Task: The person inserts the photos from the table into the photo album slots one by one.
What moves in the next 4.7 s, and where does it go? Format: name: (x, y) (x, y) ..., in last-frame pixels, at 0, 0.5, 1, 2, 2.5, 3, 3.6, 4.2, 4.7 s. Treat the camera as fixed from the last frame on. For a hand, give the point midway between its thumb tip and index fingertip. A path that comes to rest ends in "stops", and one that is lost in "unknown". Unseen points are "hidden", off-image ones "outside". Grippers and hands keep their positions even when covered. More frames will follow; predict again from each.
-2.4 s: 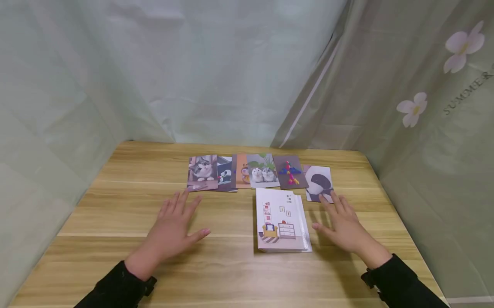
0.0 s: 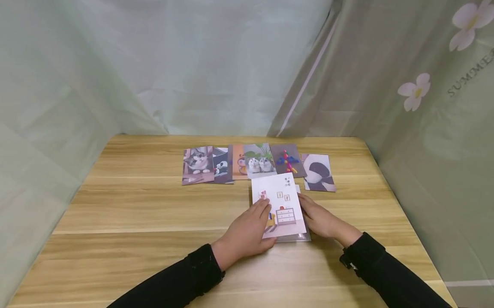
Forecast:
small white photo album: (279, 209) (277, 209) (270, 209) (256, 209) stops
left hand: (265, 223) (265, 211) (232, 203) (198, 203) (199, 217) (202, 222) (216, 218) (261, 230) (262, 230)

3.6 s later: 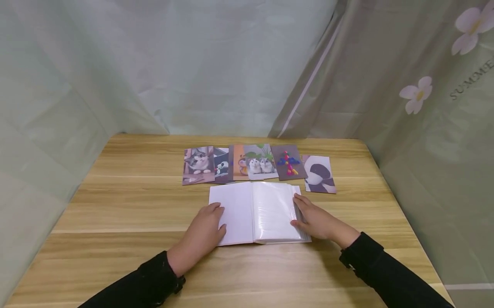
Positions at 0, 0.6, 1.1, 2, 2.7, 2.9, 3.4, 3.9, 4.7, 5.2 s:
black and white panda photo: (318, 174) (318, 174) (318, 174) (318, 174) (317, 173) (318, 176) (330, 167) (292, 157) (255, 158) (257, 159)
left hand: (216, 219) (261, 231) stops
right hand: (284, 210) (285, 211) (286, 203) (316, 178) (320, 176) (327, 178) (335, 170) (298, 161) (261, 163) (263, 165)

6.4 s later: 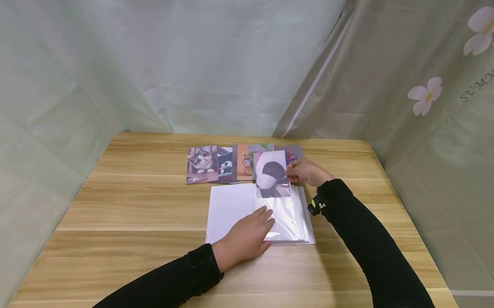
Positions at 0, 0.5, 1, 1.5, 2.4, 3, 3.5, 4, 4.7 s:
black and white panda photo: (272, 174) (272, 179) (272, 182) (275, 194) (275, 202) (275, 212) stops
right hand: (277, 173) (277, 171) (274, 165) (275, 174) (263, 177) (263, 184) (280, 179) (284, 191) (283, 194)

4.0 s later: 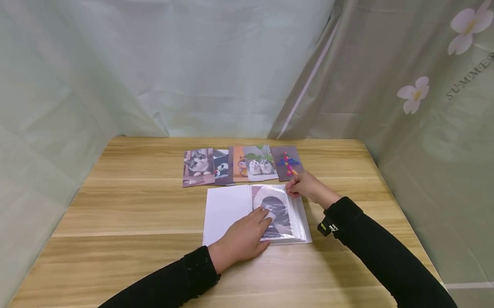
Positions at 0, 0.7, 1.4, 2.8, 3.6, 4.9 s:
left hand: (262, 231) (263, 229) (258, 212) (205, 207) (192, 203) (181, 170)
right hand: (279, 191) (279, 193) (269, 196) (228, 227) (229, 232) (231, 234)

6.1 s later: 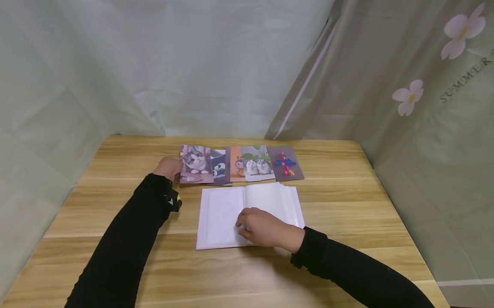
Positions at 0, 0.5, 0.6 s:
gray and white cat photo: (196, 164) (206, 167) hidden
left hand: (170, 170) (183, 170) unknown
right hand: (229, 231) (234, 212) unknown

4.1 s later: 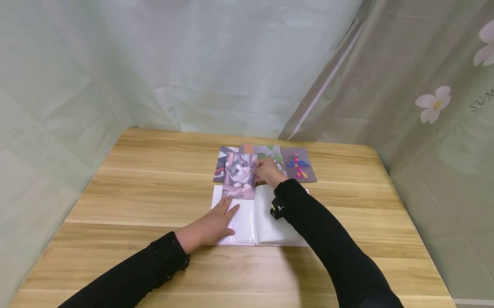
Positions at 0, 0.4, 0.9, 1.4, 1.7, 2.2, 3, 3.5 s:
gray and white cat photo: (239, 176) (239, 183) (238, 185) (238, 201) (238, 202) (237, 203) (237, 215) (237, 215)
right hand: (247, 172) (243, 172) (242, 167) (241, 181) (239, 177) (236, 179) (234, 188) unknown

